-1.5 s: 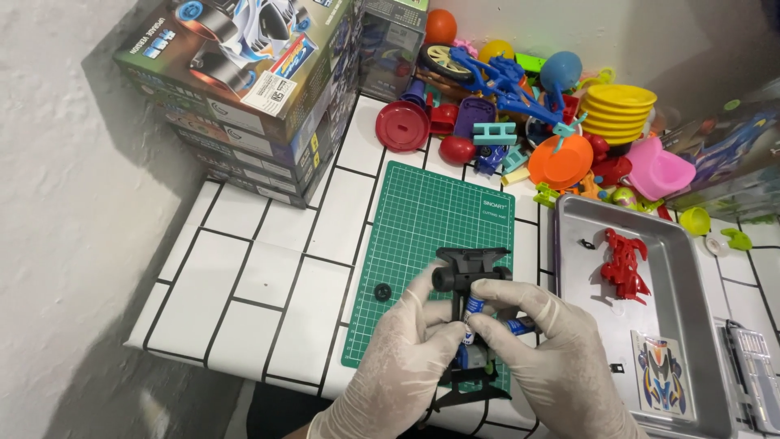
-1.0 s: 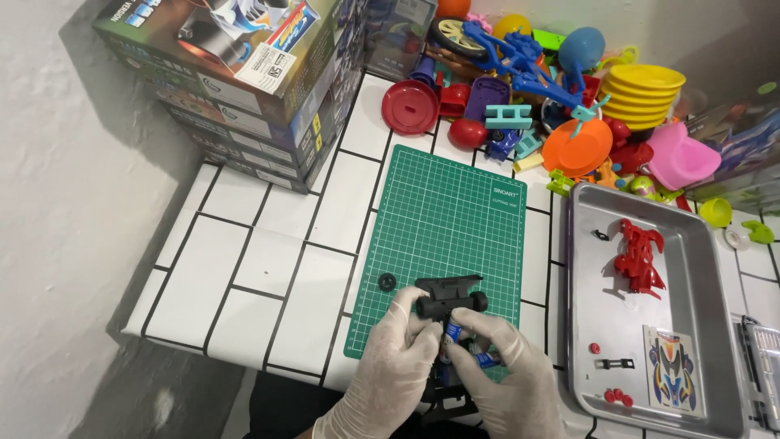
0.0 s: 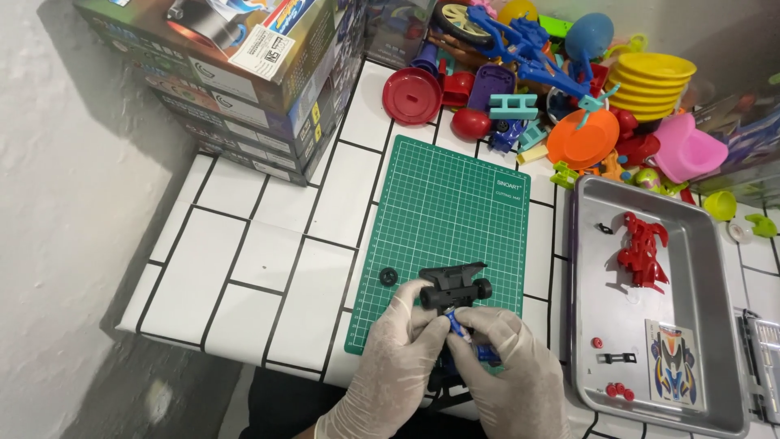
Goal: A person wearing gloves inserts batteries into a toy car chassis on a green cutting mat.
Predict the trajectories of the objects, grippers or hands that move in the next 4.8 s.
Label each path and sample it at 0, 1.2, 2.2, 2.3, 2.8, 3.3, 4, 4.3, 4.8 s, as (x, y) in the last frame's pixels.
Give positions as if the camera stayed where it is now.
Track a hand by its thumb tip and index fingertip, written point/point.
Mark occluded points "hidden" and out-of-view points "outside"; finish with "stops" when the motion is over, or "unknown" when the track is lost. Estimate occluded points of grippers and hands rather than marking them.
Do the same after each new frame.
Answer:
black toy car chassis: (455, 329) (464, 319) (460, 317) (461, 317) (458, 316) (477, 332) (485, 325) (473, 321) (485, 324)
blue and white AA battery: (456, 326) (460, 312) (456, 310) (455, 310) (452, 306) (471, 325) (474, 324) (465, 314) (476, 320)
blue and white AA battery: (486, 354) hidden hidden hidden hidden (504, 323) (534, 325) (532, 342) (530, 348)
small black plastic cover: (456, 296) (466, 281) (460, 273) (460, 274) (458, 270) (486, 294) (491, 293) (480, 281) (491, 288)
left hand: (450, 315)/(445, 282) (461, 317)/(447, 264) (459, 312)/(435, 258) (459, 310)/(435, 256) (456, 309)/(448, 259) (487, 326)/(485, 285) (482, 333)/(489, 289) (476, 317)/(486, 292) (487, 322)/(509, 296)
right hand: (449, 336)/(453, 315) (453, 348)/(474, 321) (459, 336)/(469, 309) (463, 331)/(467, 308) (464, 334)/(461, 316) (477, 328)/(456, 302) (541, 323)/(510, 280) (541, 335)/(523, 304) (532, 357)/(518, 331)

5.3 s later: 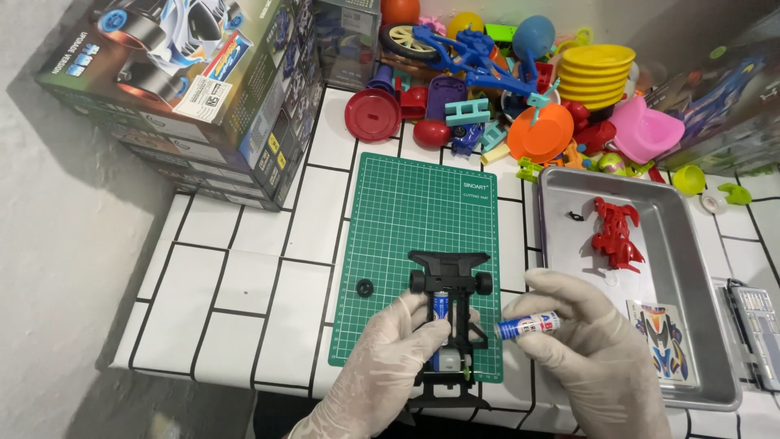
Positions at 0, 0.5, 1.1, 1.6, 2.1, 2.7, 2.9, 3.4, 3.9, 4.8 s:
black toy car chassis: (451, 324) (450, 324) (452, 324) (463, 326) (489, 365) (508, 384) (507, 383) (502, 374) (511, 379) (474, 340)
blue and white AA battery: (440, 320) (441, 318) (442, 321) (452, 330) (474, 373) (491, 400) (490, 399) (484, 389) (494, 389) (462, 343)
blue and white AA battery: (528, 326) (481, 313) (461, 316) (469, 329) (494, 377) (513, 405) (512, 404) (506, 394) (515, 399) (479, 347)
small black plastic cover: (451, 283) (450, 282) (454, 288) (465, 302) (495, 351) (513, 380) (511, 379) (503, 368) (515, 372) (477, 317)
left hand: (448, 316)/(464, 294) (453, 312)/(476, 285) (454, 321)/(468, 274) (462, 336)/(483, 298) (498, 384)/(485, 330) (521, 415)/(491, 322) (521, 411)/(500, 342) (514, 404)/(530, 411) (517, 410)/(508, 406) (483, 355)/(484, 338)
right hand: (525, 339)/(533, 276) (472, 324)/(496, 289) (462, 328)/(466, 296) (475, 330)/(482, 331) (504, 340)/(454, 337) (561, 377)/(500, 358) (542, 366)/(489, 358) (538, 361)/(472, 361) (566, 382)/(474, 332) (548, 331)/(511, 281)

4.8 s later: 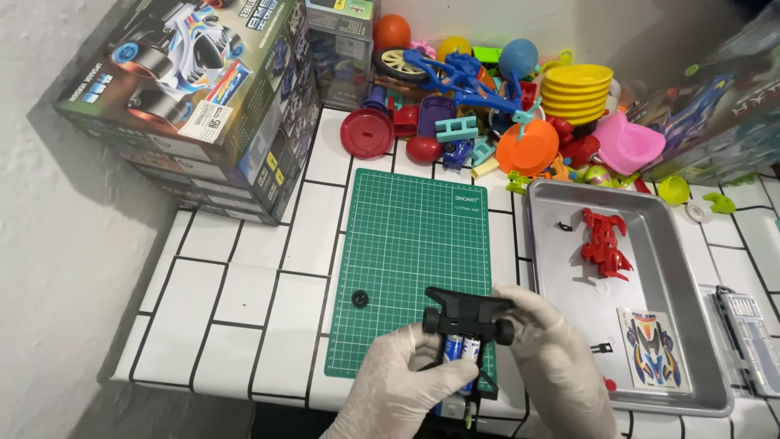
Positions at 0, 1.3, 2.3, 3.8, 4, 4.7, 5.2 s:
black toy car chassis: (464, 350) (452, 351) (444, 336) (456, 407) (453, 411) (451, 407) (433, 393)
blue and white AA battery: (452, 354) (442, 345) (435, 333) (448, 414) (446, 417) (443, 414) (425, 395)
blue and white AA battery: (469, 357) (460, 345) (452, 331) (465, 415) (463, 417) (461, 413) (442, 392)
small black plastic cover: (467, 328) (451, 308) (439, 296) (456, 375) (452, 375) (451, 378) (429, 361)
left hand: (473, 364)/(474, 348) (452, 340)/(469, 332) (451, 329)/(462, 307) (454, 423)/(477, 385) (449, 419)/(463, 417) (451, 418)/(464, 392) (445, 402)/(447, 359)
right hand: (534, 340)/(500, 293) (485, 365)/(446, 329) (485, 376)/(469, 381) (465, 415)/(450, 383) (459, 405)/(442, 387) (452, 430)/(439, 387) outside/(459, 359)

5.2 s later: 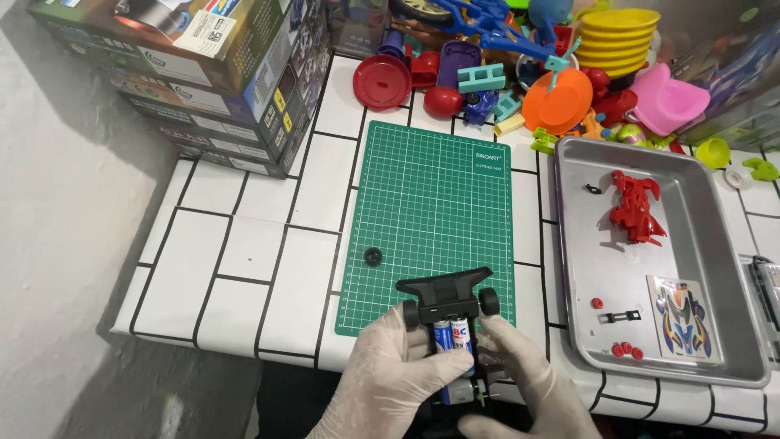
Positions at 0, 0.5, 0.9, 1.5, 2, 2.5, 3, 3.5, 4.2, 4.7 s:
black toy car chassis: (453, 344) (448, 334) (466, 339) (485, 354) (487, 361) (484, 355) (466, 341) (449, 316) (447, 271) (444, 270)
blue and white AA battery: (445, 346) (440, 335) (457, 343) (474, 362) (474, 374) (473, 366) (457, 345) (445, 314) (444, 261) (441, 258)
blue and white AA battery: (463, 344) (456, 333) (473, 341) (491, 363) (495, 375) (494, 364) (474, 344) (459, 314) (456, 261) hidden
small black plastic cover: (450, 311) (445, 302) (465, 312) (487, 338) (489, 346) (485, 335) (467, 312) (454, 284) (455, 239) (452, 240)
left hand: (469, 352)/(468, 310) (461, 337)/(462, 300) (473, 348)/(475, 306) (480, 365)/(485, 326) (478, 375)/(487, 343) (484, 364)/(491, 336) (482, 331)/(504, 349) (470, 312)/(477, 340) (463, 260)/(464, 271) (465, 247)/(466, 269)
right hand: (461, 422)/(479, 314) (453, 386)/(469, 318) (457, 385)/(481, 309) (464, 400)/(494, 332) (489, 395)/(490, 356) (469, 376)/(479, 347) (488, 356)/(489, 325) (464, 298)/(470, 274) (461, 245)/(474, 244) (458, 248)/(466, 239)

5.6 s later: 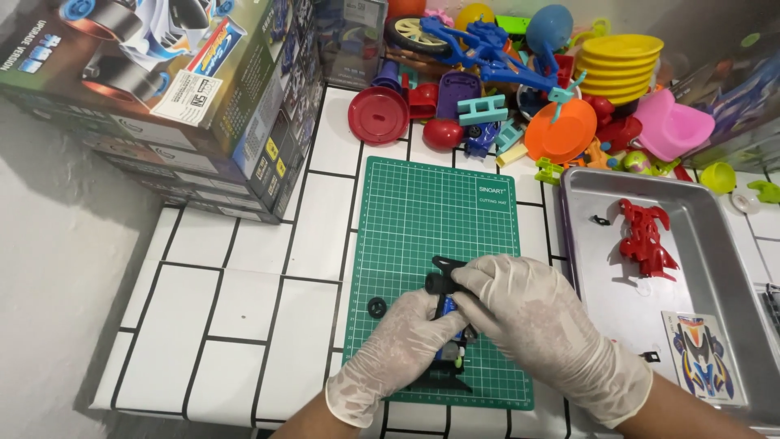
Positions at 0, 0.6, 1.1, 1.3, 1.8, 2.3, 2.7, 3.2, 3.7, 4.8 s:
black toy car chassis: (451, 323) (449, 329) (450, 332) (450, 330) (449, 329) (450, 330) (448, 329) (447, 325) (449, 323) (509, 424)
blue and white AA battery: (446, 317) (444, 319) (443, 320) (442, 321) (443, 320) (443, 320) (444, 321) (443, 316) (442, 316) (498, 438)
blue and white AA battery: hidden hidden hidden hidden hidden hidden hidden hidden (457, 316) outside
small black plastic cover: (453, 287) (457, 291) (460, 295) (460, 296) (462, 295) (456, 292) (459, 296) (468, 294) (519, 266) (526, 338)
left hand: (475, 307)/(481, 322) (468, 312)/(460, 328) (471, 314)/(476, 325) (475, 310)/(471, 319) (477, 308)/(478, 316) (461, 319)/(463, 327) (464, 314)/(462, 326) (465, 309)/(467, 318) (468, 312)/(487, 313) (533, 430)/(573, 426)
right hand: (454, 297)/(460, 273) (452, 298)/(456, 281) (456, 301)/(457, 281) (457, 299)/(457, 287) (457, 303)/(459, 290) (445, 303)/(454, 281) (450, 302)/(454, 285) (464, 307)/(465, 295) (523, 259)/(521, 248) (551, 408)/(529, 424)

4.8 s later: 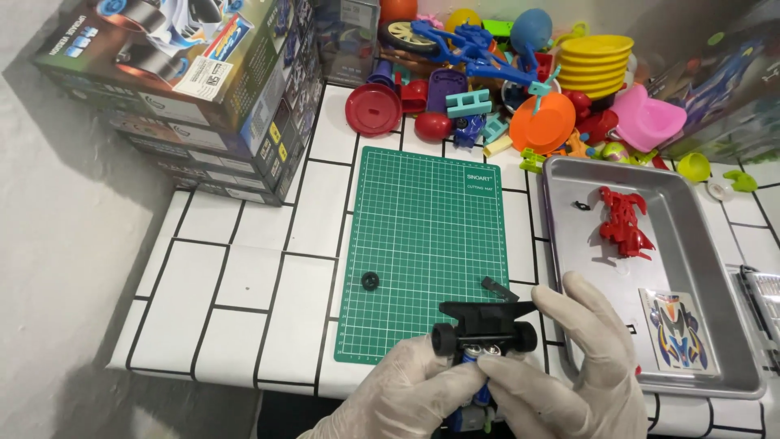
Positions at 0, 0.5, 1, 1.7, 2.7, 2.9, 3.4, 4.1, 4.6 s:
black toy car chassis: (479, 360) (488, 388) (490, 398) (479, 393) (480, 392) (478, 392) (476, 390) (469, 385) (472, 385)
blue and white AA battery: (468, 370) (473, 397) (478, 427) (464, 413) (470, 403) (468, 400) (467, 397) (459, 393) (462, 392)
blue and white AA battery: (485, 373) (495, 419) (498, 425) (485, 410) (491, 402) (486, 401) (485, 404) (478, 398) (480, 397)
left hand: (496, 357)/(535, 359) (503, 388)/(526, 398) (508, 384)/(548, 368) (481, 366)/(517, 359) (496, 408)/(517, 357) (494, 406)/(502, 350) (498, 410)/(503, 353) (494, 392)/(495, 352) (501, 397)/(499, 352)
right hand: (518, 350)/(496, 357) (501, 386)/(489, 371) (502, 381)/(485, 352) (515, 400)/(532, 350) (501, 408)/(499, 373) (496, 407)/(493, 371) (497, 403)/(491, 366) (490, 393)/(482, 363) (490, 397)/(487, 361)

